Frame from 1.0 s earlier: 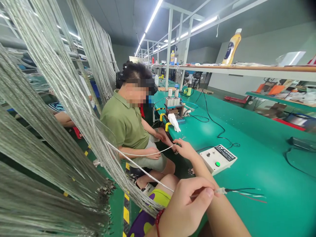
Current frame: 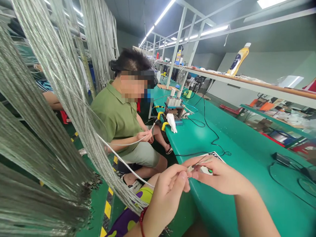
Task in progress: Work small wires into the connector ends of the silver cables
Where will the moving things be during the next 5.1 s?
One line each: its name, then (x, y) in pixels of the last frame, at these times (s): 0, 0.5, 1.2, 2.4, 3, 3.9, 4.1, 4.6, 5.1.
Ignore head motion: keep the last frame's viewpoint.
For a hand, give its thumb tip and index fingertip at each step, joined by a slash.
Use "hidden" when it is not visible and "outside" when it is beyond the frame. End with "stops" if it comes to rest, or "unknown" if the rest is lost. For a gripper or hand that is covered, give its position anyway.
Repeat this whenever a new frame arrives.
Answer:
silver cable with colored wire ends: (190, 169) (187, 165) (181, 167) (189, 177) (178, 169) (180, 169) (183, 171) (182, 171) (178, 169)
left hand: (188, 169)/(192, 178) (189, 167)/(190, 169) (182, 168)/(181, 170) (188, 176)/(192, 179) (177, 169)/(177, 175) (180, 170)/(180, 172) (182, 172)/(181, 174) (180, 172)/(181, 173) (174, 168)/(177, 169)
right hand: (192, 173)/(186, 179) (187, 163)/(192, 169) (186, 165)/(184, 174) (186, 170)/(186, 170) (182, 169)/(182, 170) (184, 168)/(182, 169) (187, 164)/(185, 176) (185, 164)/(191, 181) (181, 170)/(182, 180)

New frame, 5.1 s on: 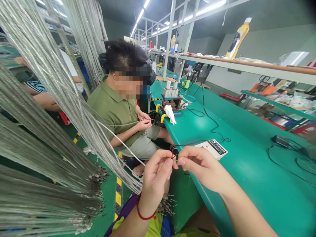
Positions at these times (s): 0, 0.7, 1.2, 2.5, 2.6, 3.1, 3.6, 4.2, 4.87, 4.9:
silver cable with colored wire ends: (174, 158) (182, 169) (188, 177) (186, 170) (181, 166) (173, 156) (175, 160) (175, 163) (184, 165) (184, 165)
left hand: (170, 157)/(174, 158) (180, 165)/(186, 169) (187, 177)/(195, 182) (182, 169)/(189, 172) (180, 164)/(185, 168) (171, 155)/(173, 158) (172, 158)/(178, 158) (173, 160)/(177, 164) (186, 168)/(184, 171) (186, 168)/(184, 171)
right hand: (177, 159)/(178, 168) (183, 177)/(183, 174) (195, 195)/(192, 180) (185, 181)/(194, 172) (181, 170)/(191, 168) (179, 155)/(183, 166) (181, 157)/(189, 166) (184, 161)/(180, 164) (190, 160)/(190, 168) (190, 159)/(190, 167)

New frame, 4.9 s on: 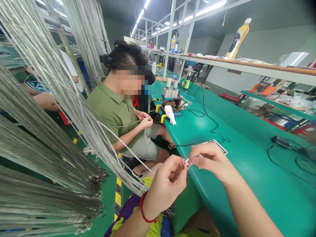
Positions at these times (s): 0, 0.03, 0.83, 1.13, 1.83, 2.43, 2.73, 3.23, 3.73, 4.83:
silver cable with colored wire ends: (185, 165) (185, 165) (176, 160) (175, 160) (177, 161) (177, 160) (175, 158) (174, 166) (175, 166) (176, 163)
left hand: (186, 169)/(185, 172) (186, 168)/(184, 171) (173, 160)/(177, 163) (172, 160)/(176, 163) (174, 160)/(177, 163) (174, 160)/(175, 163) (175, 159)/(174, 160) (171, 163)/(174, 165) (173, 158)/(175, 163) (174, 161)/(174, 162)
right hand: (191, 160)/(191, 168) (191, 160)/(191, 168) (194, 149)/(197, 152) (194, 152)/(196, 150) (197, 168)/(200, 170) (178, 162)/(178, 160) (176, 160)/(177, 162) (175, 168)/(176, 170) (176, 168)/(175, 172) (177, 165)/(177, 164)

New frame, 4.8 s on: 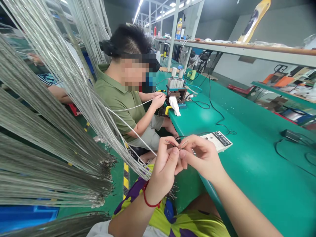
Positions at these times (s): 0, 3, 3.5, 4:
silver cable with colored wire ends: (179, 149) (174, 152) (171, 153) (171, 152)
left hand: (177, 147)/(177, 148) (172, 156)/(177, 154) (167, 155)/(170, 152) (168, 153)/(169, 152)

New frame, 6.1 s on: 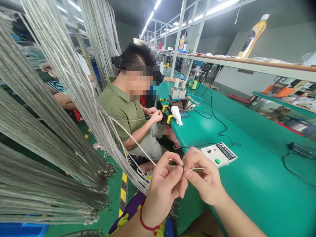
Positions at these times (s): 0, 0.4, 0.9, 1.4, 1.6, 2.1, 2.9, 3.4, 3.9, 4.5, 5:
silver cable with colored wire ends: (183, 169) (187, 171) (177, 162) (198, 180) (196, 177) (199, 176) (199, 177) (201, 179) (205, 182) (203, 182) (199, 180)
left hand: (180, 163)/(181, 168) (185, 164)/(184, 168) (178, 158)/(180, 161) (195, 176)/(195, 182) (193, 169)/(193, 175) (198, 170)/(200, 174) (199, 176)/(200, 176) (200, 177)/(201, 176) (204, 180)/(206, 181) (202, 180)/(204, 182) (199, 174)/(199, 174)
right hand: (184, 170)/(185, 174) (197, 162)/(197, 164) (175, 164)/(173, 162) (196, 183)/(190, 192) (196, 180)/(191, 186) (200, 177)/(195, 179) (198, 182)/(193, 183) (197, 181)/(196, 181) (199, 181)/(197, 184) (198, 180)/(200, 186) (195, 183)/(198, 189)

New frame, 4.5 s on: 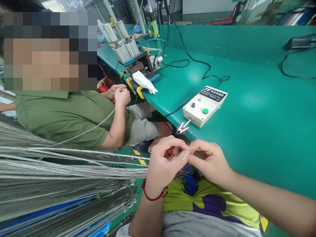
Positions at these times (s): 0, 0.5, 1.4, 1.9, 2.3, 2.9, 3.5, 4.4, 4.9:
silver cable with colored wire ends: (188, 153) (183, 153) (183, 145) (183, 146) (185, 146) (183, 145) (185, 143) (183, 159) (185, 156)
left hand: (186, 152)/(188, 153) (180, 147)/(180, 147) (180, 141)/(177, 129) (182, 142)/(183, 143) (183, 141)/(186, 145) (179, 138)/(180, 145) (183, 145)/(186, 142) (177, 150)/(178, 157) (183, 153)/(189, 153)
right hand: (180, 156)/(186, 158) (179, 160)/(185, 163) (182, 152)/(180, 157) (181, 154)/(180, 161) (181, 153)/(180, 155) (187, 150)/(181, 145) (182, 147)/(182, 146) (185, 166)/(187, 165) (185, 161)/(189, 180)

